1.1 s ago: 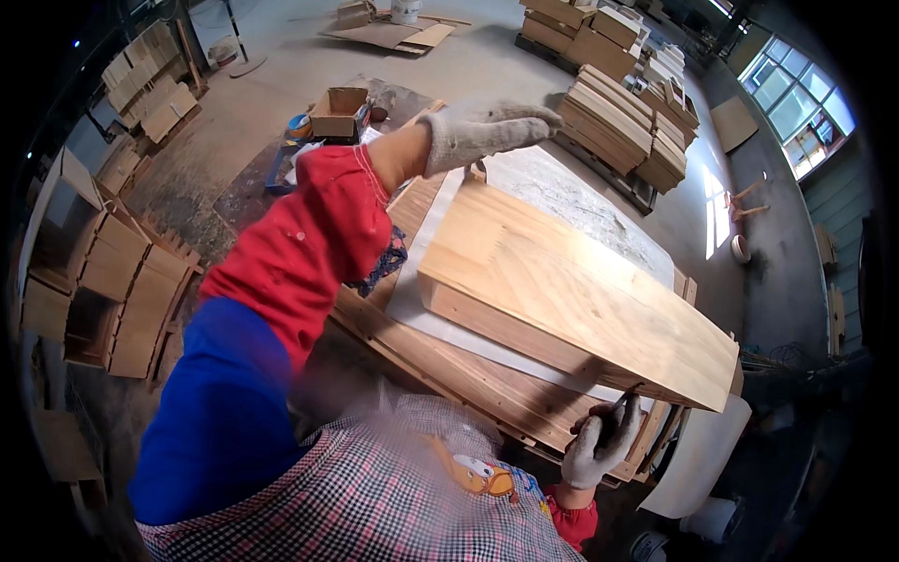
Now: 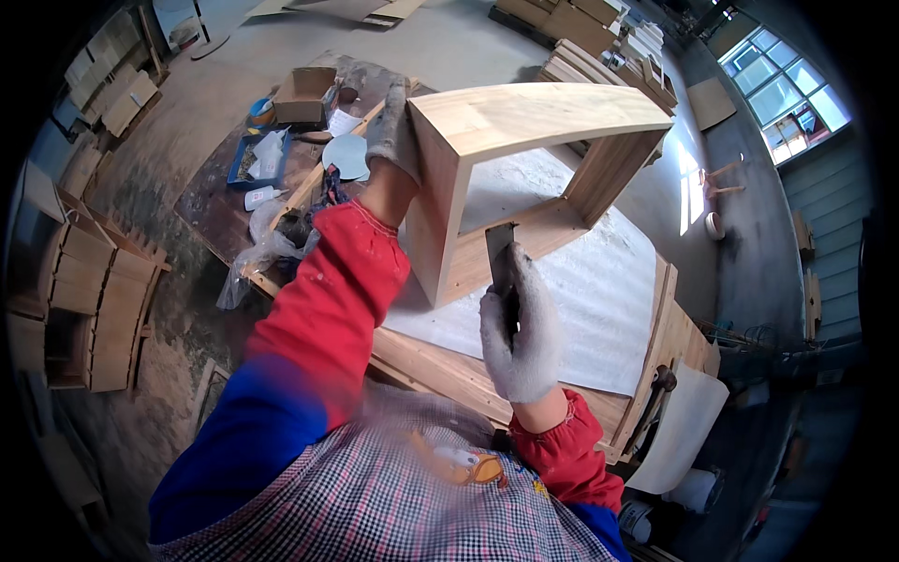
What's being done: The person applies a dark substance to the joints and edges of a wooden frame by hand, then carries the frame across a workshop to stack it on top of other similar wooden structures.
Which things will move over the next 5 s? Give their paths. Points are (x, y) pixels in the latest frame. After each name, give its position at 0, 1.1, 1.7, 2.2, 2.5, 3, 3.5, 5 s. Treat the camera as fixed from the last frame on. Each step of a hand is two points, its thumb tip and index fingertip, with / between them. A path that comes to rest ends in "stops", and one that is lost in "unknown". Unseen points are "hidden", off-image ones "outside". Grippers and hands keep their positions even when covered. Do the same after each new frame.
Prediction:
light wooden box frame: (527, 190) (525, 178) (527, 177) (554, 187) (513, 186) (409, 391) hidden (55, 175)
small putty scraper: (501, 260) (462, 182) (479, 173) (516, 320) (519, 393) hidden hidden hidden
left hand: (393, 85)/(421, 81) (383, 86)/(413, 89) (382, 89)/(418, 84) (467, 106)/(481, 101) (454, 141)/(447, 125) (296, 450)/(301, 438) (285, 486)/(290, 479) (220, 430)/(223, 424)
right hand: (492, 303)/(516, 253) (462, 224)/(475, 175) (486, 215)/(485, 171) (514, 377)/(499, 302) (435, 442)/(408, 367) (322, 453)/(304, 394) (271, 486)/(262, 452) (83, 284)/(89, 278)

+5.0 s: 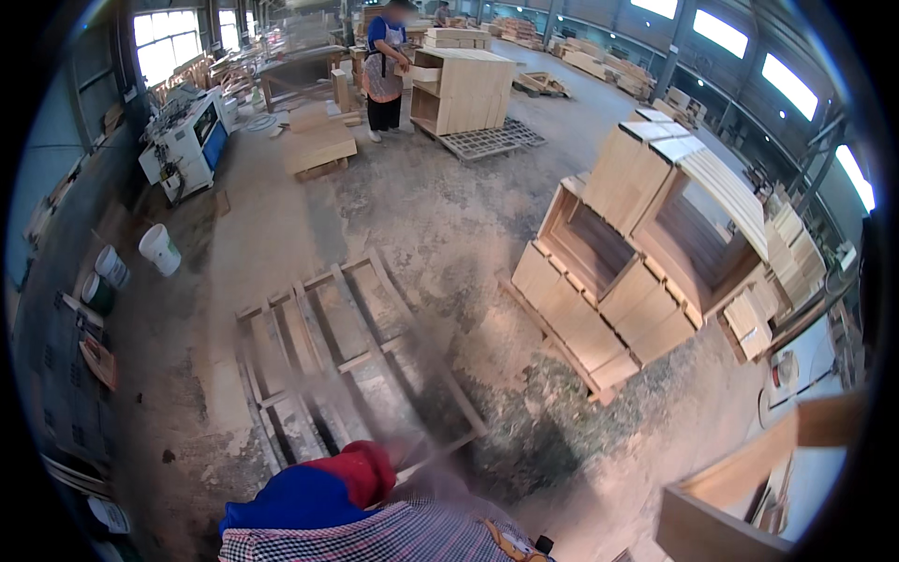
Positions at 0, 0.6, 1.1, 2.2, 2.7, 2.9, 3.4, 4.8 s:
light wooden box frame: (759, 492) (565, 246) (506, 175) (506, 127) (524, 130) stops
small putty scraper: hidden (643, 177) (533, 120) (558, 105) (581, 113) stops
left hand: (416, 434)/(420, 439) (452, 341)/(455, 342) (497, 229)/(494, 230) (483, 146)/(488, 155) (505, 143)/(510, 150) stops
right hand: (644, 475)/(644, 467) (639, 193)/(626, 190) (528, 128)/(522, 130) (552, 108)/(546, 110) (575, 117)/(567, 118) stops

